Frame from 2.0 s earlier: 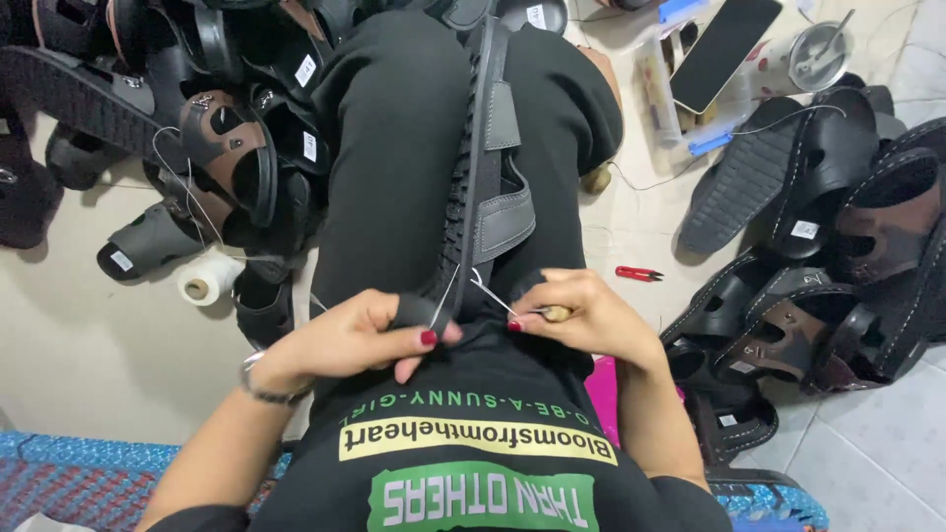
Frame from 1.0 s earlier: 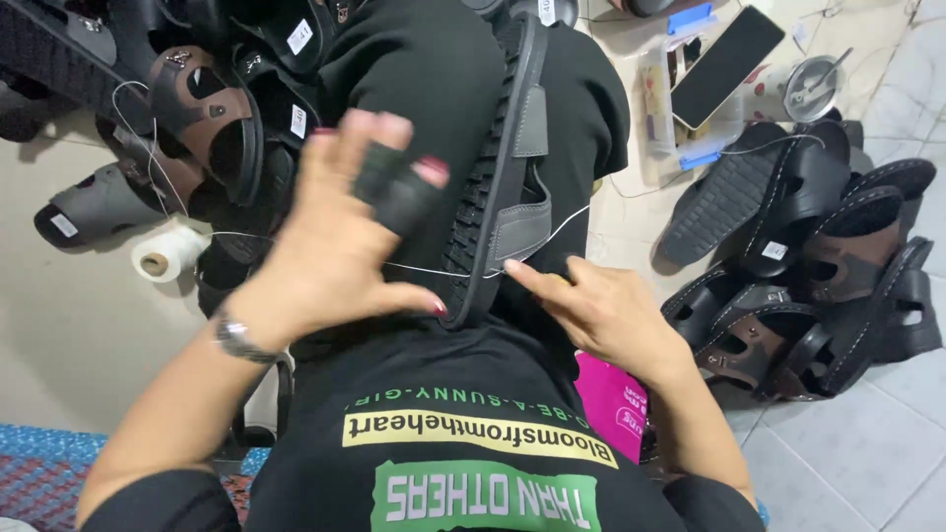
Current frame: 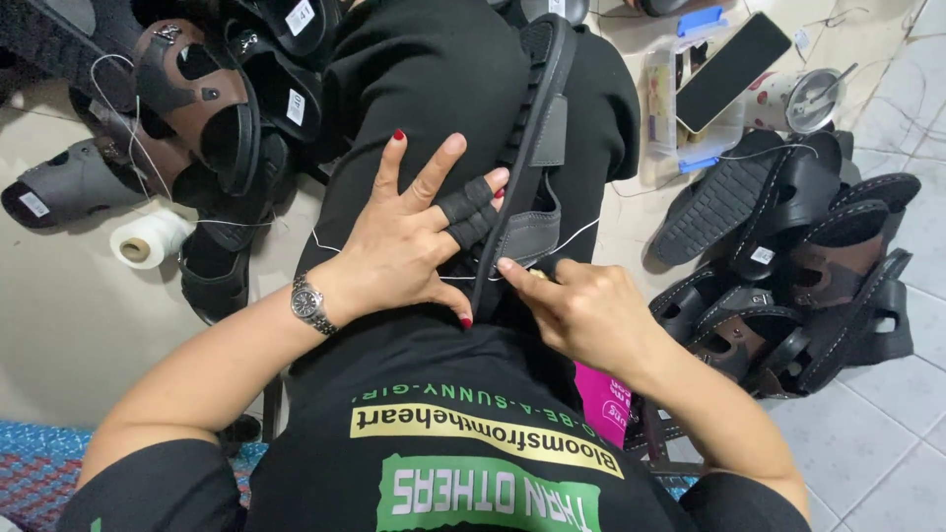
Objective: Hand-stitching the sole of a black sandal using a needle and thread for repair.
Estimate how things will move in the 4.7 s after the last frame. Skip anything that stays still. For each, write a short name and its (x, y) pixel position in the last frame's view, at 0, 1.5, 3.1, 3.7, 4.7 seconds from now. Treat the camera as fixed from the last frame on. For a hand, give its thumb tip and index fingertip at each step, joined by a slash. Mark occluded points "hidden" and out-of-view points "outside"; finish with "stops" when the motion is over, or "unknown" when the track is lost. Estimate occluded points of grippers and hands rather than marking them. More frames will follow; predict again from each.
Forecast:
black sandal with grey straps: (526, 170) (512, 172) (521, 165) (521, 165) (525, 147)
wooden-handled stitching awl: (535, 275) (576, 303) hidden (582, 270) (592, 216)
white stitching thread: (470, 278) (499, 276) (505, 289) (561, 268) (643, 390)
left hand: (467, 316)/(506, 195) (488, 316)/(473, 217) (337, 241)/(341, 212) (471, 254)/(453, 214) (477, 264)/(480, 170)
right hand: (540, 297)/(506, 260) (519, 313)/(539, 277) unknown

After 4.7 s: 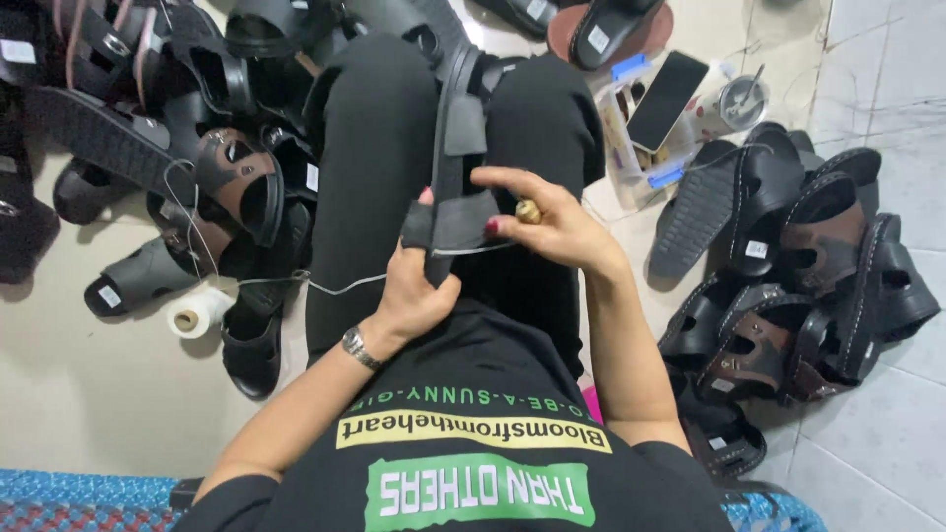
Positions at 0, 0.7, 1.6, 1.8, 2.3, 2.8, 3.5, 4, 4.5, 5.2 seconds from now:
black sandal with grey straps: (458, 166) (448, 187) (454, 177) (454, 186) (477, 229) (468, 220) (468, 219) (466, 216) (476, 220) (477, 213)
wooden-handled stitching awl: (528, 211) (515, 204) (503, 223) (503, 230) (578, 302) (516, 298) (491, 304) (478, 299) (486, 299) (573, 316)
white stitching thread: (461, 251) (461, 251) (461, 251) (461, 251) (465, 290) (439, 305) (439, 305) (439, 305) (453, 300) (482, 301)
left hand: (447, 278)/(428, 192) (432, 269)/(396, 181) (467, 283)/(463, 223) (466, 288)/(464, 227) (380, 301)/(358, 314) (435, 342)/(445, 226) (450, 346)/(457, 238) (441, 322)/(429, 271) (441, 310)/(442, 294) (483, 327)/(454, 282)
right hand: (491, 233)/(484, 189) (482, 231)/(464, 175) (492, 247)/(464, 186) (490, 253)/(464, 191) (543, 311)/(538, 250) (512, 317)/(477, 285) (502, 321)/(472, 298) (490, 311)/(485, 292) (492, 304)/(489, 288) (525, 342)/(531, 325)

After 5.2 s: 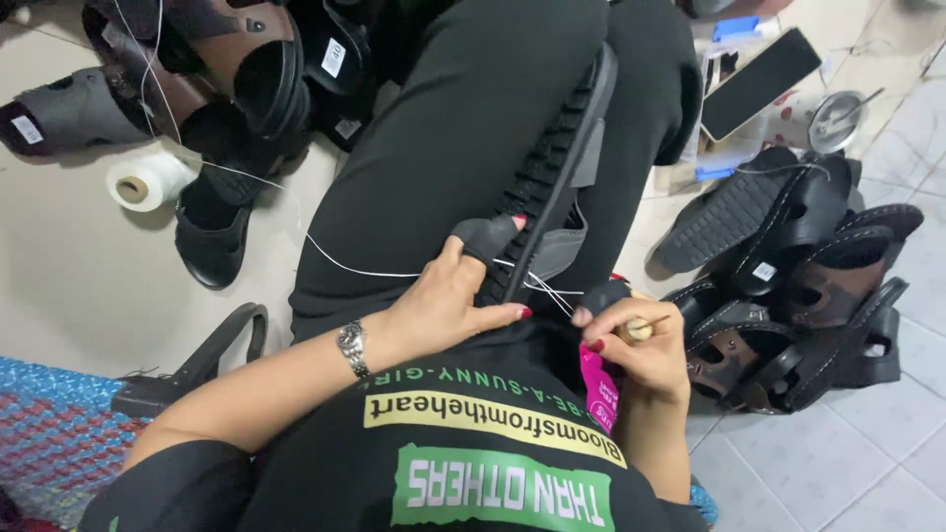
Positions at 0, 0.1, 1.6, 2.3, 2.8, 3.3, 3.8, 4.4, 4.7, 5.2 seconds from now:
black sandal with grey straps: (559, 177) (557, 177) (591, 191) (591, 191) (569, 183) (550, 180) (552, 184) (549, 176) (549, 166) (559, 181)
wooden-handled stitching awl: (634, 330) (614, 320) (607, 290) (626, 231) (587, 273) (574, 270) (548, 271) (541, 256) (528, 257) (602, 303)
white stitching thread: (532, 281) (532, 278) (515, 261) (512, 263) (501, 263) (501, 263) (501, 263) (521, 254) (500, 249) (522, 264)
left hand: (526, 310)/(500, 245) (514, 311)/(497, 234) (482, 284)/(462, 255) (404, 319)/(359, 328) (486, 293)/(529, 167) (494, 292)/(533, 174) (492, 301)/(537, 183) (478, 272)/(497, 250) (513, 293)/(490, 257) (511, 315)/(497, 202)
right hand: (571, 341)/(581, 323) (569, 329)/(576, 309) (599, 293)/(608, 260) (592, 227)/(603, 213) (576, 294)/(551, 254) (577, 291)/(546, 245) (559, 284)/(559, 258) (553, 277)/(552, 253) (549, 274)/(544, 248) (547, 294)/(565, 267)

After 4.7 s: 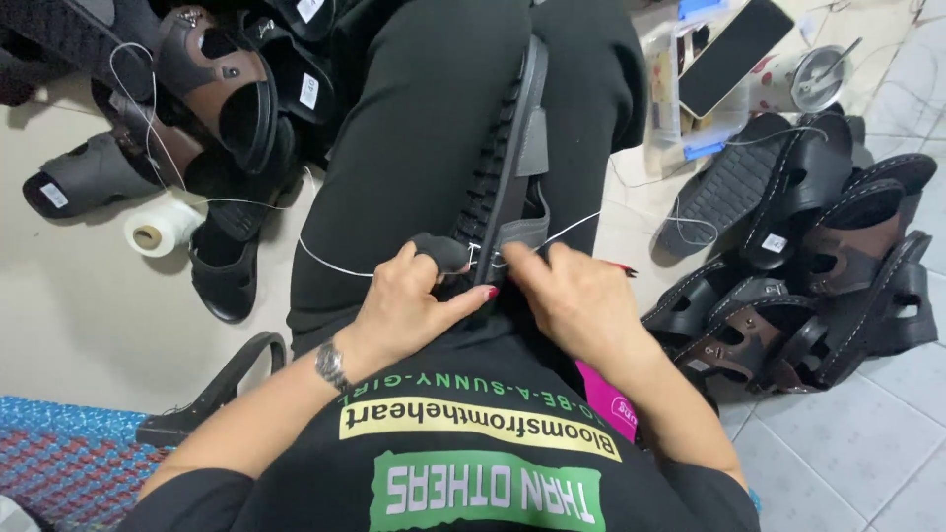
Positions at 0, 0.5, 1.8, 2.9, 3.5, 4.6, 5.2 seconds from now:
black sandal with grey straps: (510, 170) (516, 184) (571, 199) (571, 199) (571, 199) (517, 191) (527, 172)
wooden-handled stitching awl: (503, 262) (583, 301) hidden (564, 217) (643, 206) (535, 288) (521, 266)
white stitching thread: (473, 257) (497, 270) (508, 256) (483, 254) (496, 263) (477, 270) (480, 269)
left hand: (490, 300)/(464, 265) (490, 322)/(464, 211) (292, 212)/(304, 182) (478, 330)/(400, 311) (307, 243)/(346, 239) (484, 306)/(501, 186) (427, 299)/(442, 293)
right hand: (526, 277)/(518, 252) (527, 297)/(542, 268) (848, 336)/(854, 314) (526, 206)/(529, 223) (640, 242)/(646, 214) (548, 293)/(518, 254) (531, 287)/(528, 267)

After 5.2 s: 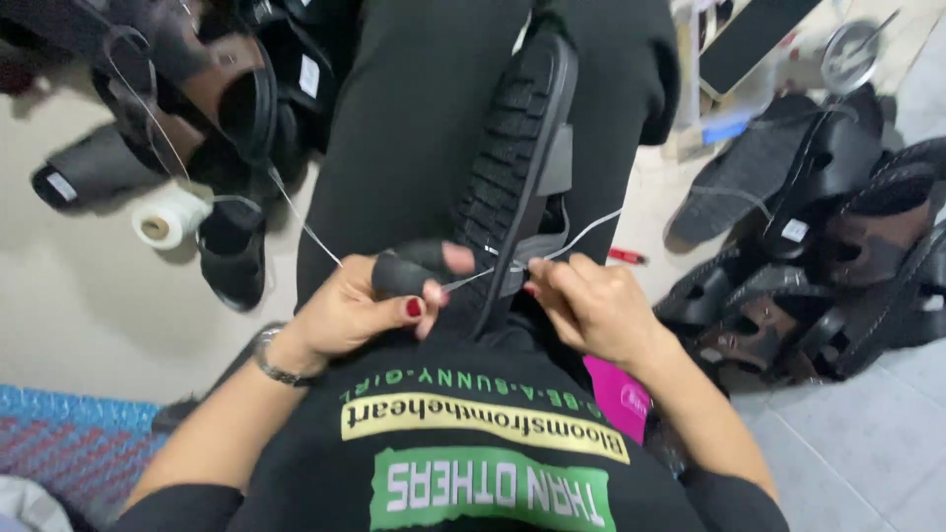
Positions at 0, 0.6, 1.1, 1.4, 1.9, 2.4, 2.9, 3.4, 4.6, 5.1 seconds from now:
black sandal with grey straps: (525, 177) (512, 192) (513, 197) (518, 192) (516, 184) (513, 199) (513, 199) (513, 199) (532, 190) (521, 192)
wooden-handled stitching awl: (525, 267) (515, 272) (607, 320) (585, 295) (591, 302) (597, 309) (603, 316) (645, 215) (521, 257) (519, 256)
white stitching thread: (480, 275) (478, 259) (505, 276) (503, 272) (489, 276) (502, 271) (510, 266) (508, 264) (488, 259) (487, 256)
left hand: (425, 308)/(442, 301) (470, 267)/(463, 252) (483, 305)/(472, 236) (500, 321)/(478, 218) (482, 312)/(475, 238) (252, 210)/(218, 234) (461, 338)/(466, 328) (451, 332)/(398, 341) (488, 306)/(518, 185) (471, 271)/(473, 246)
right hand: (535, 288)/(533, 268) (526, 288)/(528, 268) (627, 359)/(606, 296) (536, 298)/(545, 275) (542, 266)/(556, 266) (903, 279)/(918, 262) (571, 321)/(574, 316) (607, 204)/(612, 216) (532, 278)/(523, 249) (538, 271)/(526, 241)

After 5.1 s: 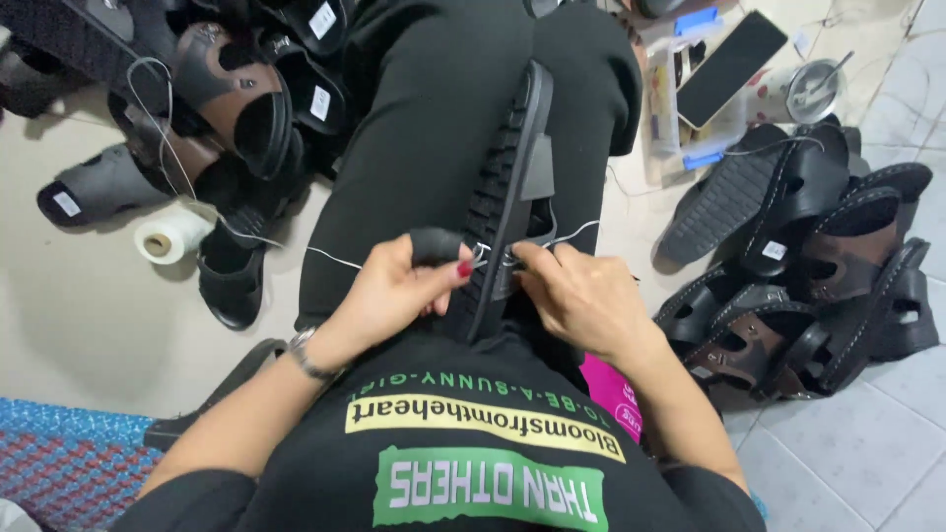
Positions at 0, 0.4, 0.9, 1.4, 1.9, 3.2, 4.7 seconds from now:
black sandal with grey straps: (511, 195) (511, 195) (508, 192) (522, 193) (523, 195) (537, 188) (523, 193)
wooden-handled stitching awl: (511, 259) (509, 255) (552, 273) (596, 292) hidden (679, 214) (517, 247)
white stitching thread: (480, 259) (479, 265) (504, 261) (511, 269) (506, 270) (517, 243) (493, 253)
left hand: (464, 272)/(466, 248) (463, 263)/(472, 241) (485, 292)/(474, 245) (518, 300)/(497, 240) (475, 307)/(474, 234) (492, 271)/(440, 260) (494, 293)/(516, 169)
right hand: (530, 274)/(518, 244) (530, 278)/(522, 246) (598, 334)/(559, 259) (547, 323)/(553, 309) (570, 275)/(577, 268) (675, 201)/(670, 201) (533, 260)/(532, 238)

